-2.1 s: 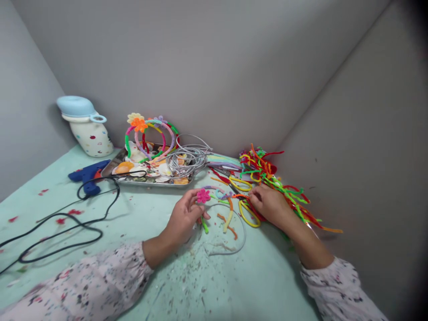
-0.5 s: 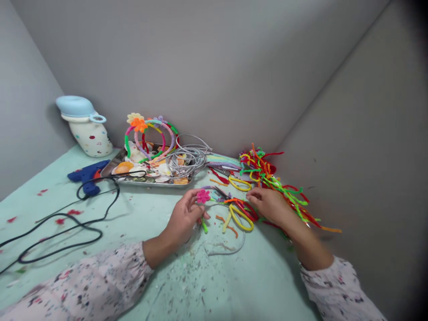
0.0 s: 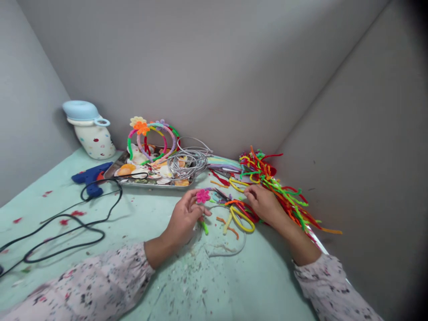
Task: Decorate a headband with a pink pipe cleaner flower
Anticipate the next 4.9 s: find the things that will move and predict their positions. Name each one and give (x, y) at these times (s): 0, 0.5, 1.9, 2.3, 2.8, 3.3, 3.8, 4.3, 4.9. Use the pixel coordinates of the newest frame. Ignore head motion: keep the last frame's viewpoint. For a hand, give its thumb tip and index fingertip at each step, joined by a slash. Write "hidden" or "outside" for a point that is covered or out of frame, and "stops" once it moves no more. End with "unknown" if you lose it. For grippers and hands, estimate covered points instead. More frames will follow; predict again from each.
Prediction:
right hand: (248, 193)/(245, 195) (243, 194)/(241, 196) (211, 209)/(210, 213) (212, 209)/(210, 212) (213, 210)/(210, 211) (214, 206)/(212, 209) (216, 201)/(213, 206) (214, 205)/(211, 210) (213, 207)/(212, 208)

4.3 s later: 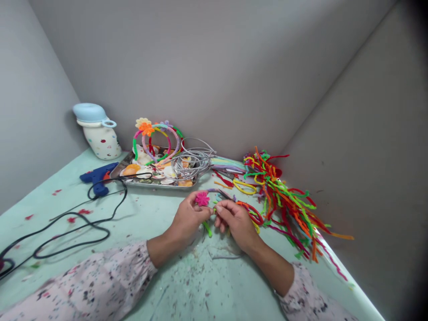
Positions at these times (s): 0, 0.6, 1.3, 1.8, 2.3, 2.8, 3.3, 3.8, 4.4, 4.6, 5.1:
pink pipe cleaner flower: (202, 199) (200, 198) (203, 202) (199, 199) (204, 202) (205, 204) (207, 201) (213, 205) stops
left hand: (216, 210)/(208, 193) (216, 209)/(208, 193) (216, 213)/(210, 196) (213, 208)/(205, 193) (215, 214)/(210, 197) (217, 214)/(212, 197) (216, 212)/(213, 197) (218, 213)/(217, 200) stops
right hand: (218, 206)/(215, 211) (217, 208)/(216, 209) (228, 206)/(226, 207) (217, 210)/(215, 212) (221, 212)/(219, 214) (228, 204)/(226, 205) (225, 207)/(221, 208) (225, 207)/(220, 206) (224, 209)/(220, 207) (225, 209)/(220, 205) (225, 208)/(219, 201)

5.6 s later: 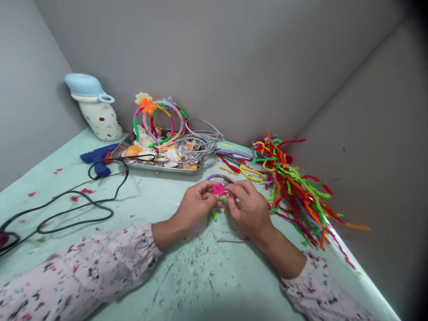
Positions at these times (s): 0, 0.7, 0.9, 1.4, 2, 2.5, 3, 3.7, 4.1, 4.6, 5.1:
pink pipe cleaner flower: (218, 189) (218, 189) (219, 187) (217, 185) (209, 182) (210, 181) (212, 182) (212, 183) (214, 184) stops
left hand: (222, 197)/(224, 188) (223, 197)/(223, 188) (222, 194)/(222, 185) (222, 192)/(221, 183) (216, 182)/(209, 180) (220, 194)/(209, 178) (223, 195)/(210, 178) (220, 196)/(210, 181) stops
right hand: (231, 195)/(224, 188) (233, 197)/(224, 188) (235, 192)/(231, 184) (225, 193)/(225, 194) (227, 193)/(225, 197) (225, 195)/(224, 199) (223, 196)/(223, 201) (224, 198)/(222, 196) stops

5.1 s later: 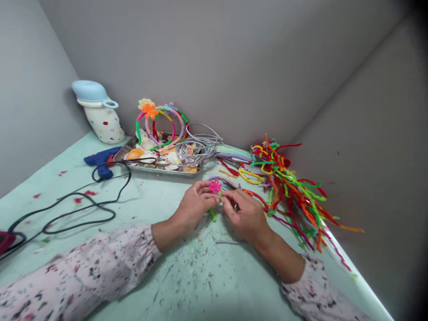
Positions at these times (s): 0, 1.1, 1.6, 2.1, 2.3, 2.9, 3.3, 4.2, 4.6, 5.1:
pink pipe cleaner flower: (215, 186) (220, 192) (222, 193) (221, 191) (221, 191) (220, 192) (221, 191) (220, 192) (223, 196) (221, 192)
left hand: (221, 200)/(212, 185) (220, 197)/(214, 183) (225, 201)/(220, 186) (226, 202)/(226, 204) (224, 200)/(224, 207) (220, 201)/(220, 210) (220, 199)/(217, 207) (218, 197)/(213, 207) (225, 195)/(225, 200) (225, 200)/(222, 202)
right hand: (225, 199)/(221, 197) (231, 193)/(228, 191) (226, 195)/(223, 193) (228, 194)/(228, 197) (228, 194)/(228, 198) (224, 198)/(224, 203) (226, 201)/(225, 204) (226, 207)/(221, 207) (230, 202)/(226, 199) (231, 200)/(226, 198)

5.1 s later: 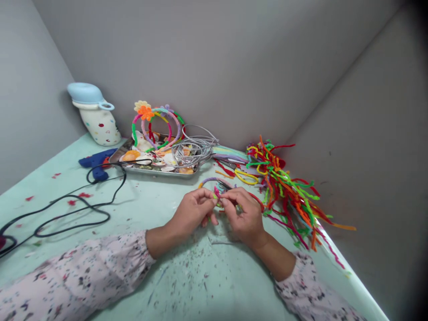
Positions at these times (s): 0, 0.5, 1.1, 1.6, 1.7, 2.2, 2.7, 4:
left hand: (220, 200)/(217, 202) (220, 199)/(217, 198) (222, 204)/(220, 200) (222, 205)/(219, 199) (220, 203)/(217, 198) (221, 203)/(218, 201) (220, 204)/(218, 209) (219, 204)/(215, 212)
right hand: (226, 200)/(221, 198) (225, 200)/(220, 200) (225, 200)/(222, 204) (233, 196)/(230, 197) (231, 196)/(228, 198) (224, 201)/(222, 203) (229, 197)/(226, 199) (222, 202)/(220, 205)

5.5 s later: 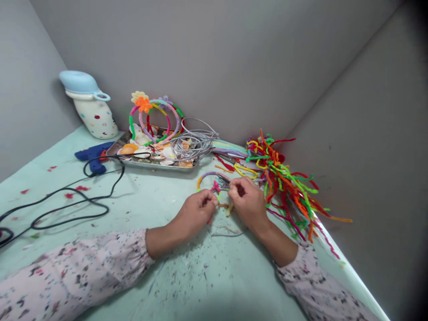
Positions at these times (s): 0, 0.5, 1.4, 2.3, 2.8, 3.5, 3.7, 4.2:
pink pipe cleaner flower: (215, 187) (215, 187) (215, 187) (215, 187) (216, 186) (224, 183) (222, 184) (222, 192)
short green pipe cleaner: (219, 201) (217, 192) (218, 194) (227, 209) (217, 217) stops
left hand: (220, 199)/(216, 205) (217, 196)/(216, 202) (216, 202)/(215, 204) (222, 210)/(223, 213) (213, 184)/(215, 182) (223, 180)/(220, 184) (226, 176)/(220, 181) (226, 191)/(226, 190)
right hand: (232, 190)/(227, 191) (221, 194)/(218, 196) (227, 193)/(223, 195) (233, 184)/(231, 185) (234, 181)/(232, 182) (236, 182)/(233, 183) (240, 184)/(237, 183) (232, 189)/(229, 189)

